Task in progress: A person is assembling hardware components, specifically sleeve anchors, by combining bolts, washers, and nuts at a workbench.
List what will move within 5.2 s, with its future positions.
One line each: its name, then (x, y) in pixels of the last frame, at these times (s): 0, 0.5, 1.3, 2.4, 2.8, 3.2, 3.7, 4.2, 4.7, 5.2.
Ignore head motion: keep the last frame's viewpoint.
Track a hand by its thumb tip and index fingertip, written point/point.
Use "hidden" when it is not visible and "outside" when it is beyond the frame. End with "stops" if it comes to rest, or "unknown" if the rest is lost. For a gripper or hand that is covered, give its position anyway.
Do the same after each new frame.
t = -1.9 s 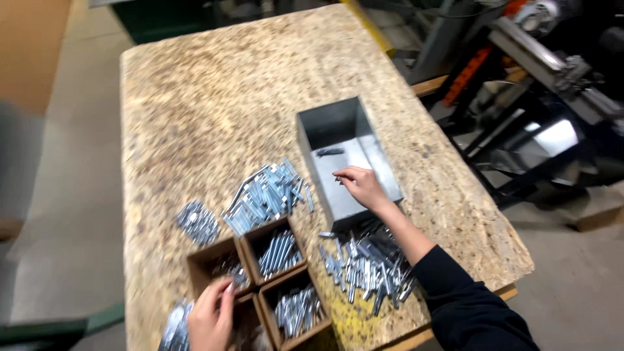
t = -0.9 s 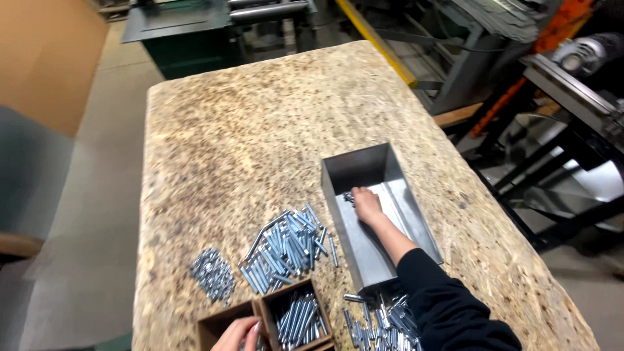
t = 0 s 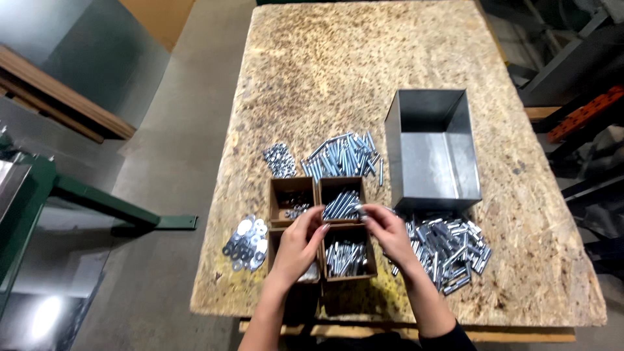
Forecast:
steel sleeve anchor bolt: (362, 212) (326, 243) (320, 242) (327, 229) (331, 230) (321, 235) (335, 231) (332, 235) (341, 242) (383, 222)
left hand: (325, 227)/(325, 209) (317, 239)/(322, 236) (303, 233)/(310, 240) (293, 202)/(291, 202) (294, 201)/(293, 202) (322, 242)/(325, 220) (305, 263)/(304, 252) (319, 246)/(320, 231) (341, 247)/(341, 239) (344, 250)/(337, 247)
right hand: (369, 217)/(365, 202) (333, 247)/(325, 239) (329, 245)/(318, 236) (334, 237)/(326, 225) (338, 237)/(331, 225) (330, 240)/(323, 229) (337, 239)/(331, 227) (339, 242)/(333, 231) (351, 230)/(342, 232) (390, 217)/(381, 223)

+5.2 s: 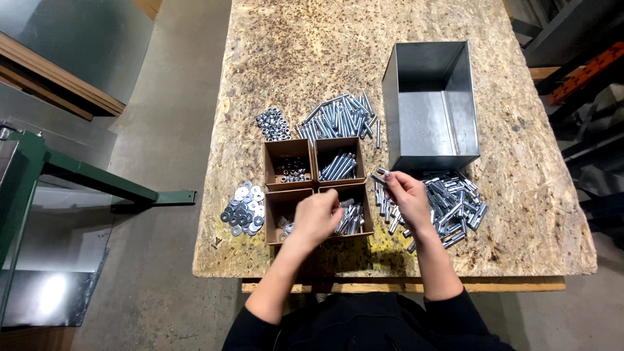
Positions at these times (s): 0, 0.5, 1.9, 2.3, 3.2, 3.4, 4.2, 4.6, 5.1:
steel sleeve anchor bolt: (380, 178) (376, 180) (339, 164) hidden hidden hidden hidden hidden hidden
left hand: (341, 210)/(335, 207) (333, 209)/(336, 212) (269, 215)/(275, 212) (269, 215)/(274, 213) (296, 237)/(301, 232) (314, 244)/(318, 240) (255, 235)/(254, 216) (218, 228)/(220, 212) (227, 186)/(221, 174)
right hand: (387, 174)/(378, 180) (384, 175)/(374, 183) (345, 161)/(343, 166) (351, 171)/(348, 166) (374, 220)/(367, 213) (372, 224)/(364, 218) (411, 202)/(404, 193) (447, 185)/(444, 176) (435, 166)/(431, 159)

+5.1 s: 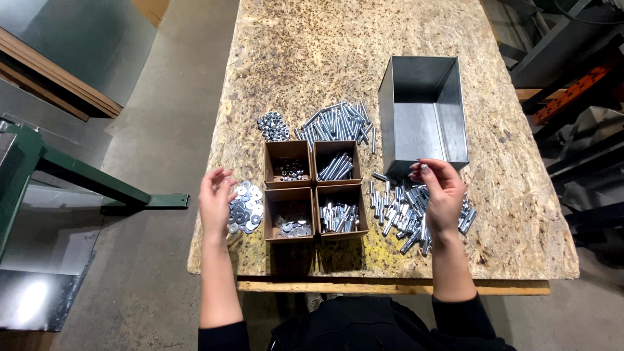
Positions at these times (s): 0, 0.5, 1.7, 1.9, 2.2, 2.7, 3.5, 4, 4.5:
cardboard box of nuts: (288, 163) (288, 163) (276, 155) (270, 153) (253, 121) (250, 76) stops
cardboard box of bolts: (337, 162) (337, 162) (337, 162) (337, 162) (337, 162) (337, 162) (337, 162) (335, 165) (325, 139)
left hand: (228, 181)/(223, 170) (277, 173)/(266, 163) (264, 173)/(262, 171) (257, 173)/(256, 171) (244, 141)/(240, 141) (238, 93)/(237, 92) (231, 87)/(226, 88) (279, 212)/(265, 198) (271, 218)/(265, 201)
right hand: (426, 167)/(423, 160) (352, 166)/(360, 155) (350, 176)/(357, 178) (351, 175)/(358, 177) (351, 178)/(358, 181) (352, 180)/(360, 187) (355, 180)/(360, 185) (359, 175)/(362, 178) (348, 146)/(345, 148)

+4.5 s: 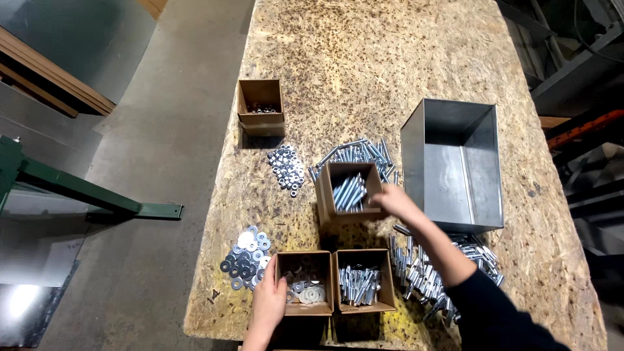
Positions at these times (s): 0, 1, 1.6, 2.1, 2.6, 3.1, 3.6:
cardboard box of bolts: (349, 192) (307, 105) stops
cardboard box of washers: (304, 283) (304, 283) (302, 284) (323, 172) (363, 96) (354, 98) (349, 100)
cardboard box of sleeves: (364, 281) (364, 281) (364, 281) (364, 281) (364, 281) (363, 278) (386, 243)
left hand: (283, 279)/(275, 255) (286, 287)/(278, 262) (276, 296)/(273, 269) (293, 174)/(293, 180) (341, 106)/(339, 106) (336, 101)/(335, 84) (320, 121)/(326, 114)
right hand: (373, 200)/(369, 201) (326, 111)/(325, 113) (369, 260)/(376, 236) (379, 292)/(383, 259) (380, 300)/(381, 267) (381, 301)/(383, 269) (408, 262)/(397, 248)

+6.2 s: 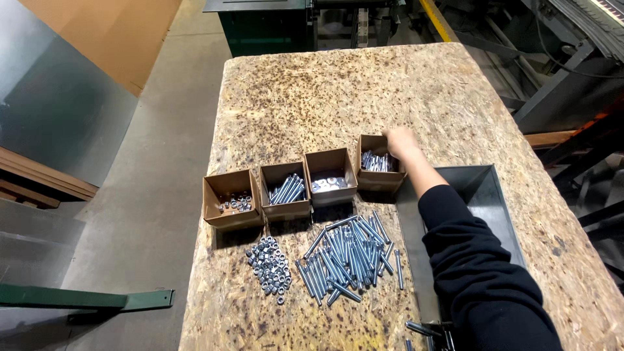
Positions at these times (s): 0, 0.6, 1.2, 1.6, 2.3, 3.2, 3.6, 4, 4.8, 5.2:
pile of metal sleeves: (429, 337) (429, 337) (429, 337) (429, 337) (429, 337) (442, 340) (433, 340) (419, 336) (389, 340) (380, 339)
right hand: (392, 137)/(383, 135) (389, 149)/(378, 144) (417, 270)/(409, 252) outside outside (498, 349)/(498, 326) (482, 350)/(481, 327) (470, 336)/(469, 320) outside/(425, 334) outside/(409, 343)

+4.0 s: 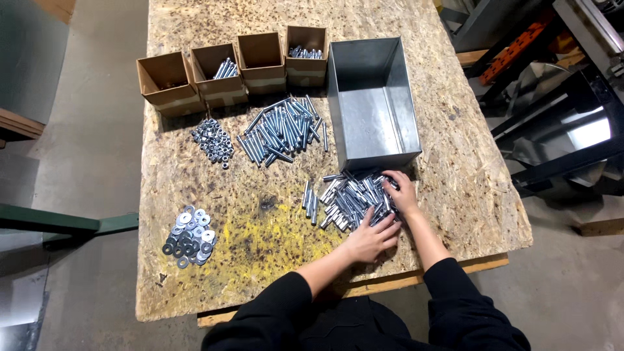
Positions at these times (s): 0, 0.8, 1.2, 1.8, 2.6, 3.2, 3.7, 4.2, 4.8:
pile of metal sleeves: (351, 201) (325, 202) (317, 200) (308, 201) (315, 206) (308, 207) stops
left hand: (383, 251)/(393, 238) (350, 260)/(364, 244) (332, 262)/(348, 247) (317, 259)/(329, 240) (272, 236)/(259, 218) (298, 261)/(277, 231) (328, 274)/(332, 255) (311, 270)/(318, 256) (307, 265)/(315, 253)
right hand: (380, 181)/(381, 172) (345, 192)/(344, 180) (331, 197)/(330, 184) (320, 199)/(317, 183) (352, 202)/(356, 188) (328, 200)/(330, 185) (327, 197)/(328, 182) (303, 176)/(305, 158) (322, 188)/(317, 173)

